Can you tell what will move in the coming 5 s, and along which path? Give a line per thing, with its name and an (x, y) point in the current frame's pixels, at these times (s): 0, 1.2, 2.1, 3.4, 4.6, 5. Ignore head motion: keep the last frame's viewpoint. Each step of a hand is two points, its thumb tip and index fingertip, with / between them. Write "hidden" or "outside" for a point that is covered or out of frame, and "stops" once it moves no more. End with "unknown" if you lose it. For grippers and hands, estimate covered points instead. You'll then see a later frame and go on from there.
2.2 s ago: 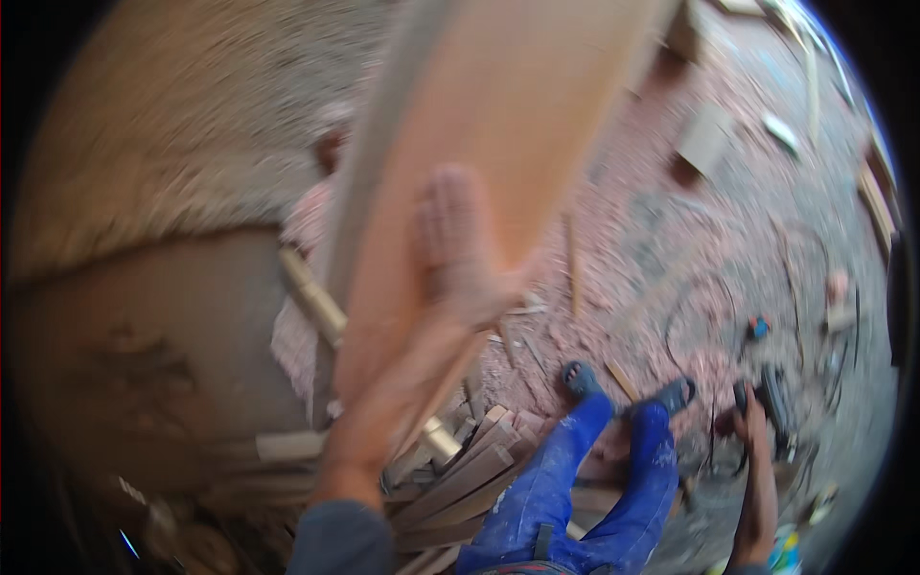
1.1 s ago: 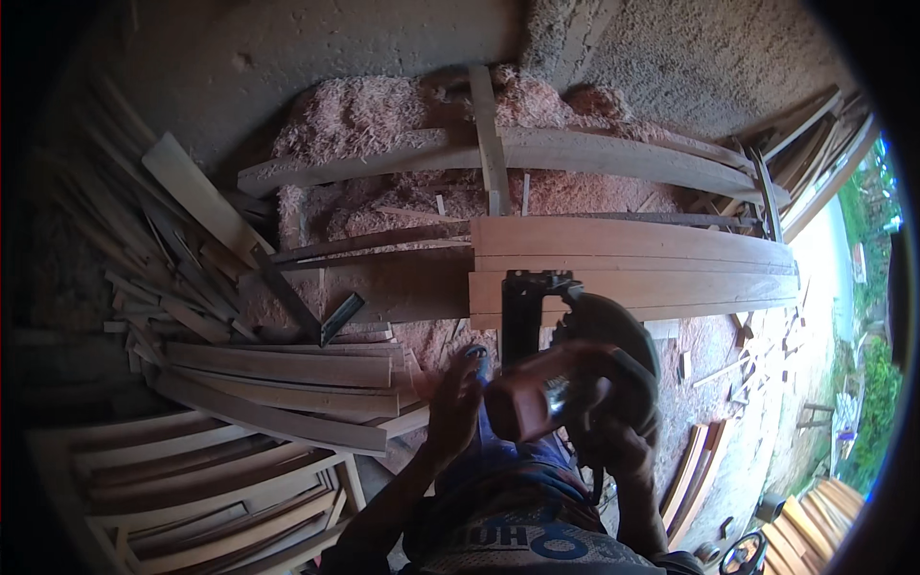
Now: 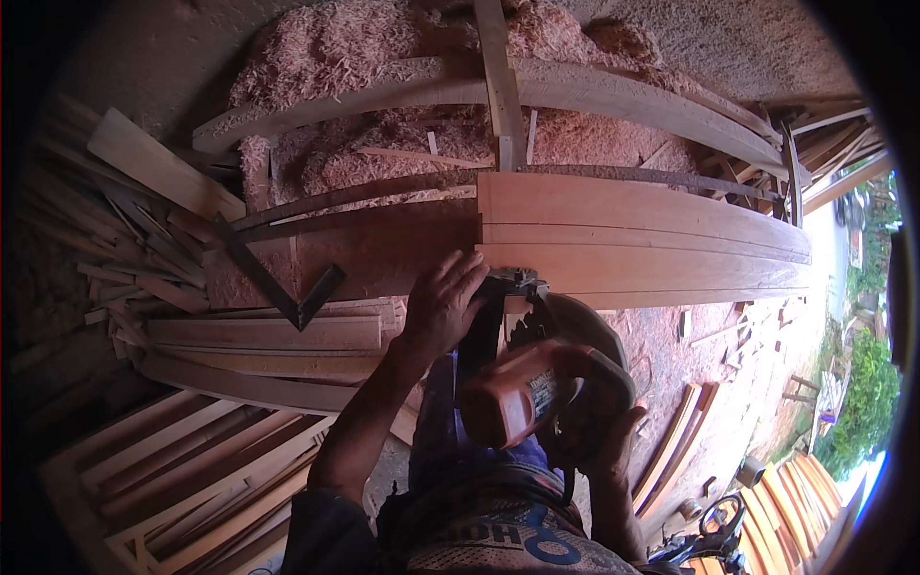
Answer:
red and grey circular saw: (549, 377) (537, 380) (534, 381) (526, 375) stops
left hand: (481, 301)/(484, 268) (467, 304)/(462, 274) (443, 334)/(431, 310) (510, 432)/(461, 368) stops
right hand: (646, 406)/(580, 381) (640, 401)/(568, 370) (643, 401)/(566, 384) (634, 397)/(556, 369) stops

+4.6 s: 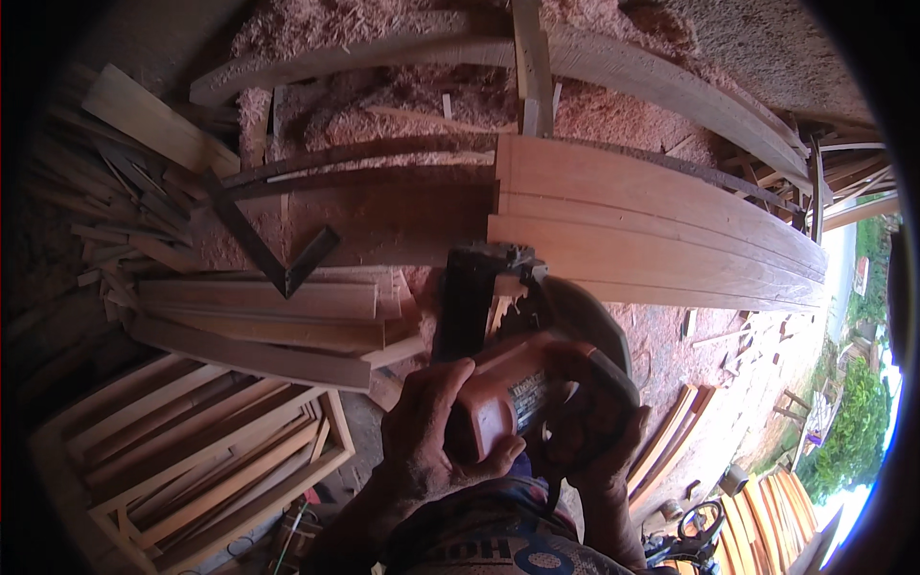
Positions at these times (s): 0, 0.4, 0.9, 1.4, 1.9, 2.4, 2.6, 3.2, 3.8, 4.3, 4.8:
red and grey circular saw: (538, 374) (538, 374) (537, 373) (537, 370) (538, 366) (541, 359) (541, 355) (542, 345) (543, 336) (543, 329) (546, 321)
left hand: (515, 440)/(469, 363) (515, 442)/(471, 364) (517, 447)/(470, 361) (519, 446)/(472, 359) (523, 435)/(477, 347) (523, 432)/(475, 340) (524, 424)/(476, 332) (525, 422)/(471, 324) (527, 409)/(477, 309) (526, 408)/(473, 304) (530, 400)/(473, 293)
right hand: (660, 404)/(567, 365) (659, 409)/(573, 368) (661, 408)/(571, 371) (666, 402)/(574, 362) (667, 396)/(574, 362) (668, 395)/(591, 359) (674, 389)/(581, 352) (675, 383)/(589, 348) (676, 374)/(582, 345) (680, 362)/(580, 332) (682, 354)/(581, 333)

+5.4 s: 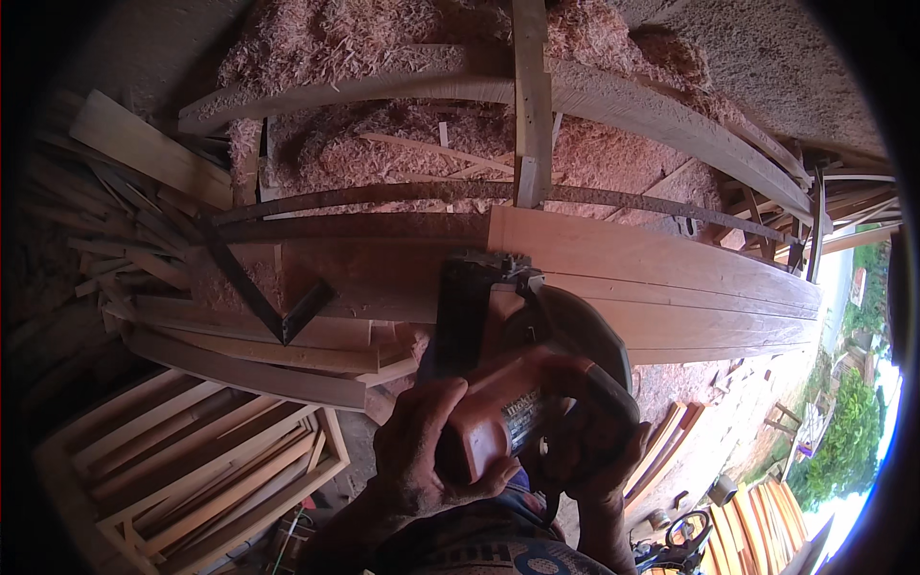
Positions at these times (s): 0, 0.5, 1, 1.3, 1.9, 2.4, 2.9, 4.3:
red and grey circular saw: (532, 392) (534, 383) (536, 375) (537, 370) (538, 359) (538, 346) (540, 331) (547, 290)
left hand: (512, 462)/(462, 382) (513, 456)/(460, 373) (519, 455)/(458, 366) (518, 441)/(461, 355) (519, 433)/(459, 345) (522, 421)/(460, 328) (524, 412)/(460, 314) (535, 374)/(463, 258)
right hand: (658, 423)/(570, 390) (664, 414)/(567, 382) (670, 410)/(568, 378) (674, 401)/(577, 365) (677, 390)/(573, 357) (677, 377)/(586, 345) (683, 364)/(588, 332) (699, 331)/(589, 305)

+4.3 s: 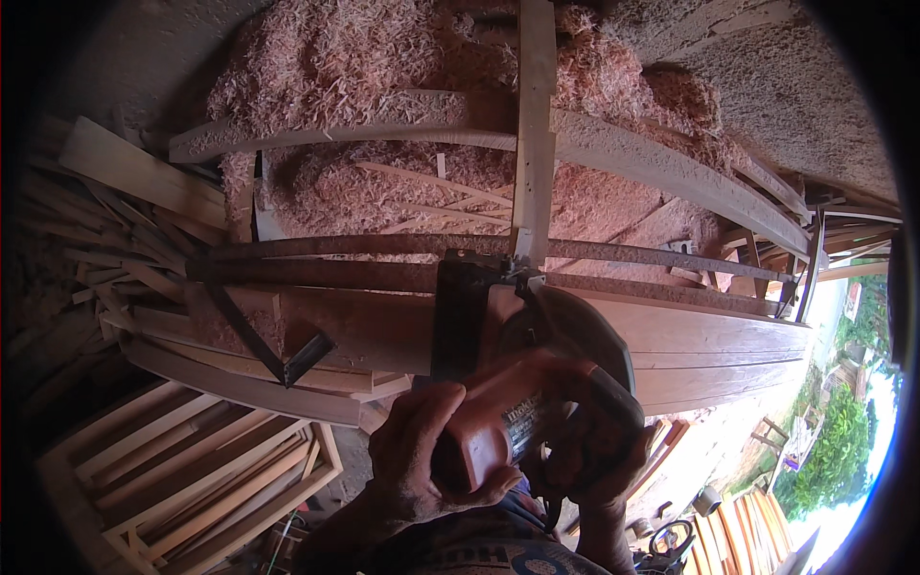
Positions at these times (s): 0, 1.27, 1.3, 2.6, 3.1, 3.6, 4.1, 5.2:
red and grey circular saw: (533, 394) (541, 360) (541, 358) (553, 319) (555, 312) (554, 309) (552, 312) (556, 317)
left hand: (516, 470)/(459, 387) (526, 452)/(458, 345) (527, 451)/(458, 344) (534, 413)/(468, 286) (536, 406)/(468, 279) (536, 392)/(467, 272) stops
right hand: (667, 425)/(572, 392) (684, 401)/(583, 362) (686, 398)/(581, 361) (695, 364)/(584, 338) (700, 350)/(588, 320) (693, 345)/(609, 305) (699, 335)/(596, 304) (689, 337)/(587, 318)

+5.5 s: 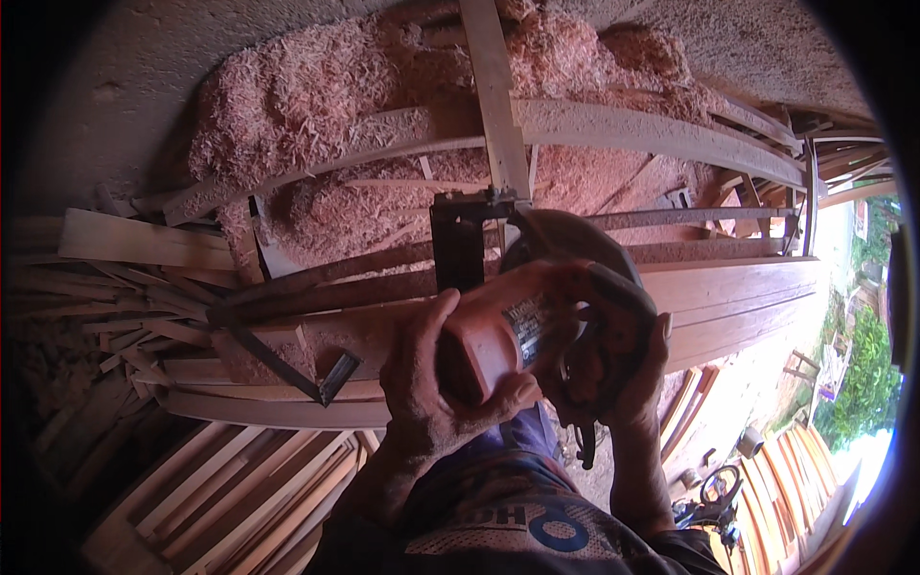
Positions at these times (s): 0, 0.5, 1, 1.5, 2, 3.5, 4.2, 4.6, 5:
red and grey circular saw: (538, 312) (538, 313) (541, 315) (538, 321) (542, 319) (565, 328) (599, 349) (721, 434) (680, 486)
left hand: (531, 383)/(452, 292) (529, 389)/(450, 295) (530, 389)/(452, 297) (534, 401)/(453, 306) (539, 403)/(457, 302) (480, 321)/(436, 270) (528, 359)/(470, 284) (625, 459)/(632, 336) (634, 367)/(655, 317)
right hand: (673, 311)/(577, 302) (676, 310)/(573, 301) (672, 314)/(574, 303) (678, 322)/(578, 313) (684, 323)/(578, 313) (598, 306)/(560, 269) (623, 336)/(597, 294) (696, 470)/(687, 440) (671, 500)/(677, 480)

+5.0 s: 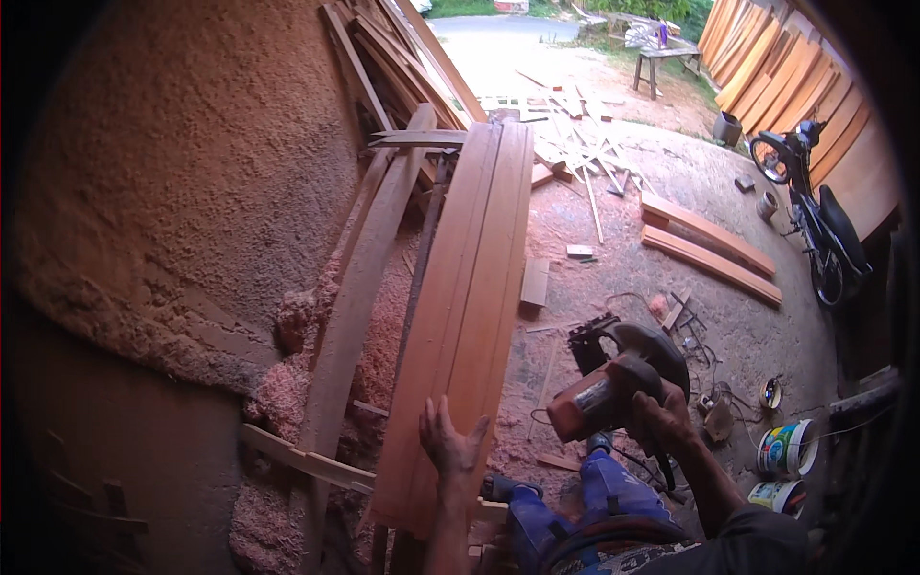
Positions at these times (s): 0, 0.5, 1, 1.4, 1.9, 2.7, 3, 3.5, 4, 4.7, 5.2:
red and grey circular saw: (625, 381) (691, 372) (684, 383) (663, 378) (652, 397) (640, 400) (640, 400) hidden hidden hidden hidden
left hand: (486, 421)/(441, 398) (508, 323)/(462, 291) (477, 327)/(445, 297) (477, 319)/(443, 289) (486, 331)/(442, 300) (485, 341)/(445, 306) (496, 344)/(457, 310) (520, 341)/(478, 311) (514, 324)/(478, 311) (471, 208)/(445, 211) (472, 207)/(448, 212)
right hand: (638, 397)/(625, 379) (694, 370)/(685, 374) (655, 392)/(660, 384) (642, 402)/(643, 396) (632, 418)/(632, 405) (603, 433)/(609, 426) (600, 429)/(604, 431) (611, 357)/(611, 359) (572, 277)/(572, 282) (476, 138)/(478, 140) (471, 145)/(471, 146)

